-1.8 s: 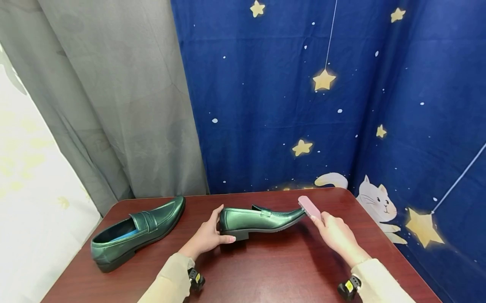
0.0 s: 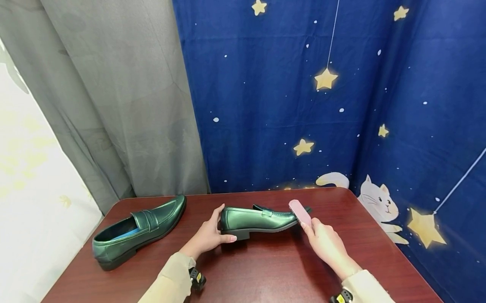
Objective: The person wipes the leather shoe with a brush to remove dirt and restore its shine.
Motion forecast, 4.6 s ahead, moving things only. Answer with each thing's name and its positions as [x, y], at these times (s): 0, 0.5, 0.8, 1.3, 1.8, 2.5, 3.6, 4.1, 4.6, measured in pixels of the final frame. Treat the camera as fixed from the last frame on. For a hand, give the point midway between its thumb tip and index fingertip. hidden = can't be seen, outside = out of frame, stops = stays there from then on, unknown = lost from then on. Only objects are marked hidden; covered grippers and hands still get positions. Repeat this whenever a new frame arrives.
pink shoe brush: [301, 214] [296, 216] [290, 217] [281, 217] [272, 217] [257, 219] [237, 221] [230, 221] [228, 223]
right hand: [304, 229] [298, 232] [292, 233] [283, 233] [275, 233] [260, 234] [239, 236] [233, 236] [230, 238]

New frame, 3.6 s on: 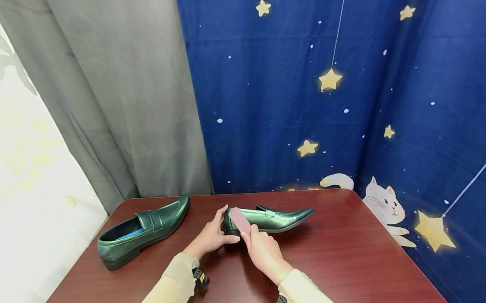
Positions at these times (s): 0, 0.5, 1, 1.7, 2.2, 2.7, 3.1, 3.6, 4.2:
green leather loafer: [266, 219] [266, 219] [266, 220] [266, 219] [266, 219] [267, 219] [270, 218] [276, 218] [259, 222]
pink shoe brush: [241, 222] [233, 222] [232, 224] [237, 223] [246, 223] [255, 221] [260, 221] [266, 222] [271, 224]
right hand: [242, 237] [236, 237] [234, 239] [239, 238] [247, 236] [258, 237] [263, 238] [271, 238] [276, 239]

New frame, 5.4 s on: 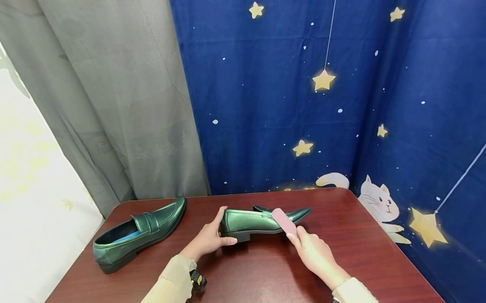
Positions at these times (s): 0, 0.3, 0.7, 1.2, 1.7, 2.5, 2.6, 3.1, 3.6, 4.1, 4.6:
green leather loafer: [262, 221] [262, 222] [262, 224] [262, 226] [263, 230] stops
pink shoe brush: [285, 222] [289, 222] [292, 223] [301, 223] [310, 223] [311, 225] [312, 225] [313, 222] [304, 224] [292, 225] [280, 225]
left hand: [228, 224] [229, 225] [229, 227] [229, 228] [228, 231] [228, 235] stops
right hand: [289, 239] [292, 239] [296, 239] [305, 239] [312, 241] [313, 240] [314, 240] [315, 237] [307, 238] [294, 239] [283, 241]

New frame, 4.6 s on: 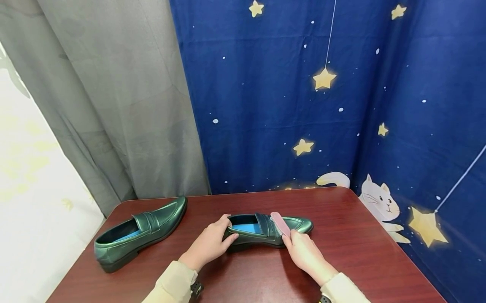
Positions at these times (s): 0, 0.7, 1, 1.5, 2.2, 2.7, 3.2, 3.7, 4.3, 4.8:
pink shoe brush: [281, 225] [272, 223] [281, 225] [302, 223] [311, 223] [311, 221] [307, 216] [307, 216] [307, 217] [300, 216]
left hand: [231, 234] [231, 235] [231, 235] [231, 232] [226, 219] [225, 224] [225, 222] [226, 225] [228, 229] [225, 229]
right hand: [283, 241] [273, 238] [283, 239] [304, 239] [313, 238] [313, 238] [310, 235] [309, 235] [307, 234] [301, 231]

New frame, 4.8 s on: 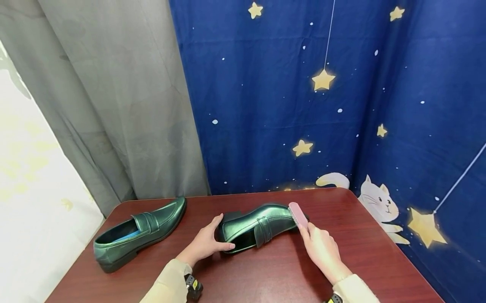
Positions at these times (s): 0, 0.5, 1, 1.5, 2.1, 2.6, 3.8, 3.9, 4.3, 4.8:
pink shoe brush: [299, 216] [279, 214] [264, 217] [252, 220] [235, 227] [228, 233] [240, 226] [242, 225] [250, 221] [257, 218]
right hand: [299, 232] [281, 228] [267, 229] [256, 233] [240, 240] [233, 244] [245, 239] [247, 238] [255, 235] [262, 231]

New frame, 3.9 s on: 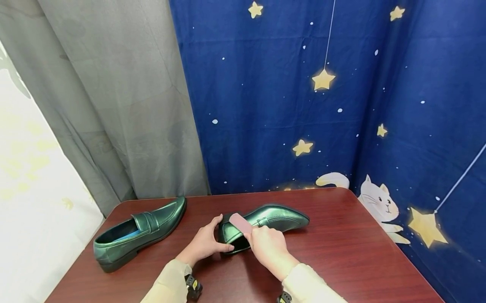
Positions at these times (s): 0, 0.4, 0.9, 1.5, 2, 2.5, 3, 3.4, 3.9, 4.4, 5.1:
green leather loafer: [263, 221] [263, 220] [253, 226] [262, 226] stops
pink shoe brush: [242, 225] [250, 221] [257, 218] [277, 213] [290, 214] [301, 216] [306, 218] [307, 217] [298, 215] [286, 212] [265, 215]
right hand: [247, 238] [255, 234] [262, 231] [281, 227] [293, 229] [302, 231] [307, 232] [308, 233] [299, 230] [287, 227] [269, 229]

